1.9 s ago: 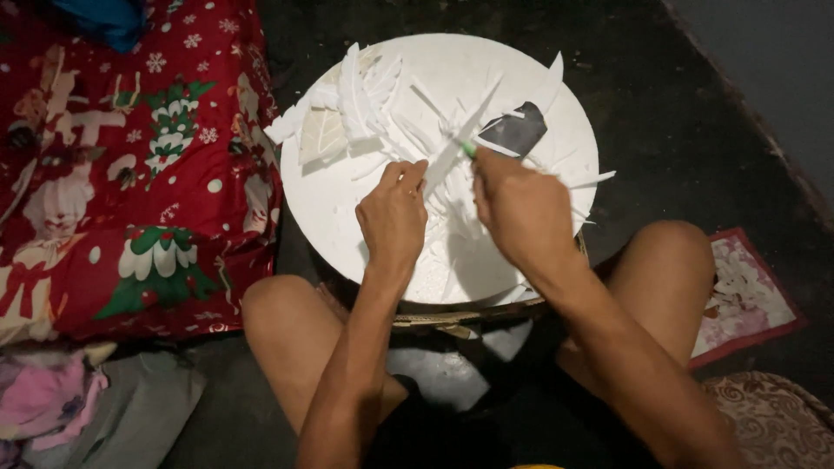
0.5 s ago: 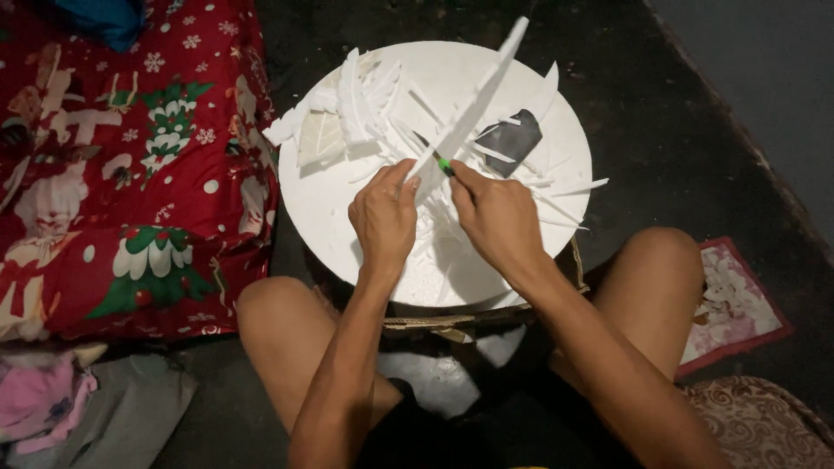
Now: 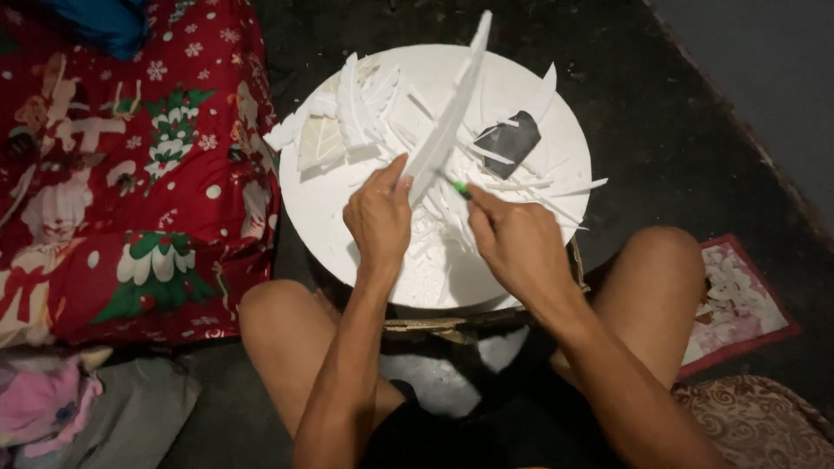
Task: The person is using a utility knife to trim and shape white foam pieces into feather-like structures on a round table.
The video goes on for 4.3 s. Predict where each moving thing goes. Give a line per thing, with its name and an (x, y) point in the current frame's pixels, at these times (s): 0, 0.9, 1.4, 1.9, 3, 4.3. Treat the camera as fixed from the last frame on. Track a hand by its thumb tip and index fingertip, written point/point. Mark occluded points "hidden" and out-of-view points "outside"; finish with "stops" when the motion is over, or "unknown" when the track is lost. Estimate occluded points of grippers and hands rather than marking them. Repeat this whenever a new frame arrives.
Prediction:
long white foam feather: (451, 120) (469, 118) (488, 119) (476, 130) (428, 109) (444, 111)
green-handled utility knife: (460, 188) (439, 173) (452, 160) (496, 120) (440, 170) (445, 174)
left hand: (405, 181)/(405, 160) (415, 181)/(420, 159) (412, 181)/(420, 161) (400, 185)/(412, 160) (395, 181)/(384, 165) (400, 176)/(392, 154)
right hand: (475, 212)/(466, 196) (457, 198)/(451, 181) (473, 178)/(469, 172) (514, 133)/(512, 136) (451, 187)/(445, 180) (454, 195)/(455, 177)

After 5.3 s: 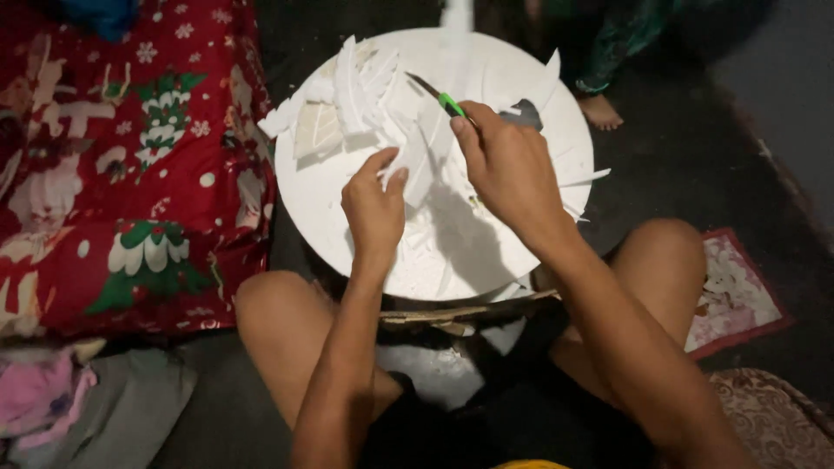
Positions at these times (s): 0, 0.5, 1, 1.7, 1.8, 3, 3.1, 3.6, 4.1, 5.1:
long white foam feather: (440, 102) (433, 87) (437, 89) (440, 92) (447, 94) (454, 100) (456, 101) (428, 102) (419, 106) (380, 173)
green-handled utility knife: (448, 104) (428, 163) (422, 172) (419, 169) (409, 162) (420, 173) (423, 172) (467, 90) (476, 160) (388, 135)
left hand: (405, 174)/(396, 151) (403, 172)/(388, 154) (387, 167)/(378, 153) (392, 167)/(384, 152) (394, 170)/(388, 154) (391, 165)/(392, 153) (394, 165)/(396, 154) (402, 177)/(386, 147) (424, 172)/(412, 159) (355, 139)/(343, 124)
right hand: (458, 124)/(457, 114) (438, 185)/(434, 168) (436, 193)/(428, 173) (428, 190)/(424, 171) (418, 184)/(414, 166) (437, 197)/(429, 178) (438, 201)/(433, 176) (468, 117)/(471, 103) (462, 172)/(463, 164) (401, 159)/(385, 136)

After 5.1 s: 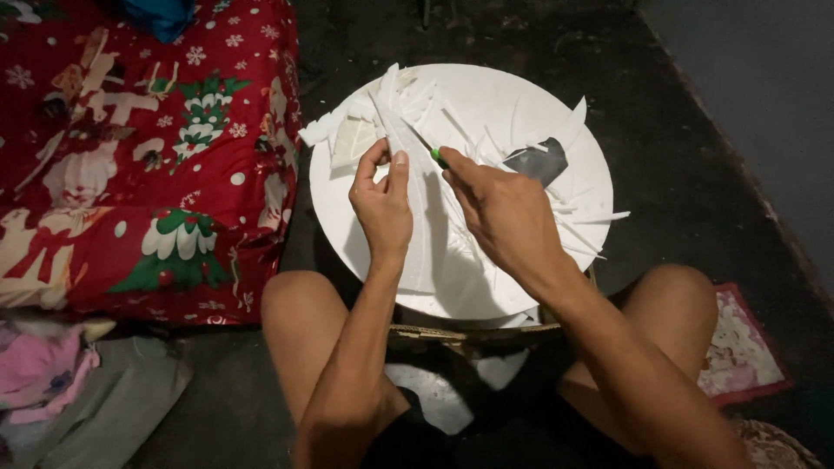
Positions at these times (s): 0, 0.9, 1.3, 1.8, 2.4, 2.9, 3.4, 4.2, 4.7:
long white foam feather: (417, 189) (422, 193) (426, 192) (422, 188) (432, 192) (431, 197) (428, 192) (441, 166) (437, 161)
green-handled utility knife: (437, 155) (424, 150) (432, 148) (443, 146) (430, 148) (466, 163) (458, 179) (468, 166) (484, 152)
left hand: (399, 155)/(389, 140) (400, 158)/(396, 149) (411, 161)/(406, 148) (403, 155)/(394, 145) (413, 162)/(408, 150) (417, 160)/(409, 152) (418, 160)/(409, 151) (443, 173)/(431, 161) (434, 168)/(427, 160)
right hand: (446, 178)/(433, 155) (445, 172)/(434, 163) (457, 172)/(446, 162) (459, 166)/(459, 146) (450, 157)/(437, 151) (476, 191)/(471, 167) (476, 202)/(462, 188) (485, 190)/(472, 178) (495, 176)/(489, 160)

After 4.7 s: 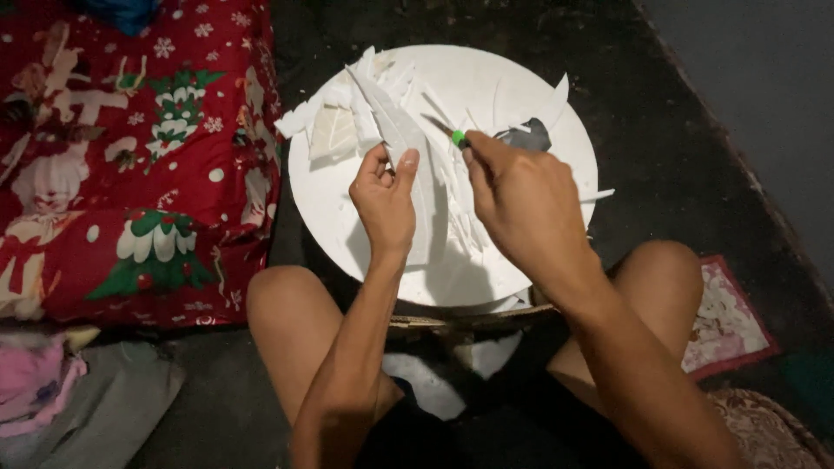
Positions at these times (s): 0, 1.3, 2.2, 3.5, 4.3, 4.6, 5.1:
long white foam feather: (414, 150) (438, 167) (404, 158) (400, 133) (405, 131) (413, 138) (433, 130)
green-handled utility knife: (459, 138) (446, 111) (445, 167) (457, 165) (446, 152) (485, 109) (488, 123)
left hand: (412, 157)/(404, 149) (441, 165)/(432, 154) (395, 151)/(384, 145) (414, 157)/(402, 153) (429, 160)/(416, 154) (419, 161)/(408, 154) (449, 177)/(438, 168)
right hand: (470, 162)/(465, 146) (442, 136)/(459, 112) (455, 190)/(448, 168) (472, 192)/(462, 180) (467, 166)/(453, 152) (494, 128)/(494, 108) (484, 145)/(497, 118)

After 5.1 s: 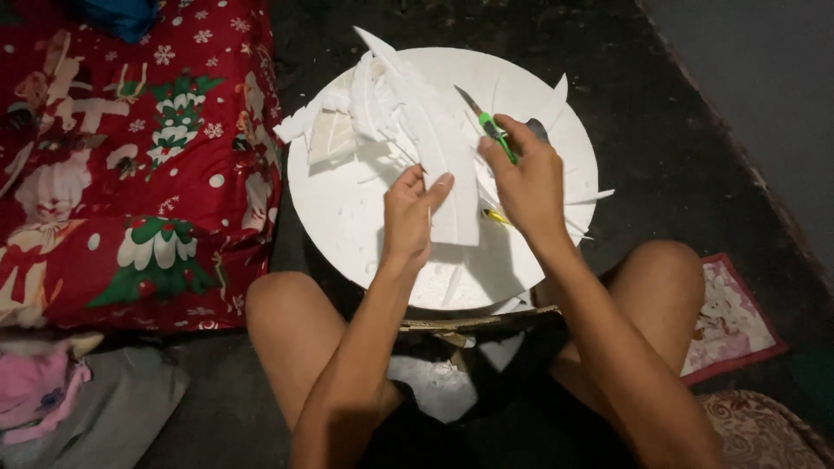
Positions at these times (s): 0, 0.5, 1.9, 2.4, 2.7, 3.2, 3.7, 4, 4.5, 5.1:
long white foam feather: (433, 130) (399, 117) (397, 115) (403, 117) (408, 134) (397, 122) (389, 111) stops
green-handled utility knife: (487, 122) (462, 163) (468, 165) (466, 152) (481, 151) (487, 160) (470, 171) (462, 164) (498, 168) (472, 172)
left hand: (449, 177)/(438, 168) (418, 166)/(405, 160) (417, 164)/(403, 155) (427, 168)/(413, 159) (418, 167)/(410, 159) (430, 179)/(415, 169) (428, 173)/(414, 164) stops
right hand: (484, 145)/(497, 118) (467, 185)/(464, 164) (477, 183)/(472, 166) (477, 167)/(469, 158) (479, 166)/(486, 146) (491, 175)/(491, 157) (477, 190)/(471, 177) (477, 181)/(465, 178) (509, 187)/(502, 170) (483, 186)/(476, 176)

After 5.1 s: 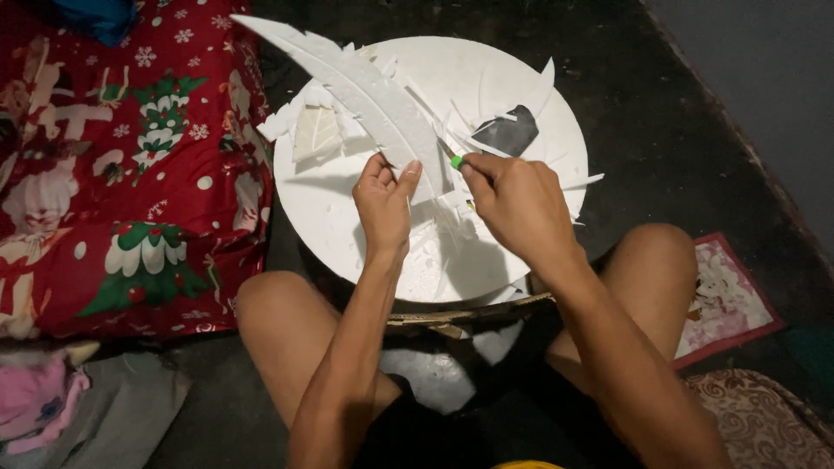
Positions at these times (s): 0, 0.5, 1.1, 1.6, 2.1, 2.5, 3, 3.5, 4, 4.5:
long white foam feather: (371, 99) (361, 108) (349, 99) (355, 100) (356, 113) (353, 107) (344, 110) (334, 119) (339, 108) (334, 111)
green-handled utility knife: (457, 162) (482, 132) (450, 170) (452, 177) (467, 174) (464, 180) (483, 148) (456, 184) (450, 184) (480, 182)
left hand: (418, 163)/(402, 152) (399, 164)/(386, 157) (399, 160)/(383, 151) (418, 166)/(393, 151) (413, 169)/(389, 156) (414, 168)/(392, 156) (404, 164)/(380, 149) (396, 161)/(368, 146) stops
right hand: (469, 176)/(463, 166) (492, 156)/(492, 140) (463, 191)/(455, 176) (470, 198)/(462, 190) (479, 194)/(475, 175) (480, 199)/(473, 184) (495, 173)/(484, 155) (468, 205)/(464, 184) (463, 201)/(457, 187) (493, 203)/(489, 187)

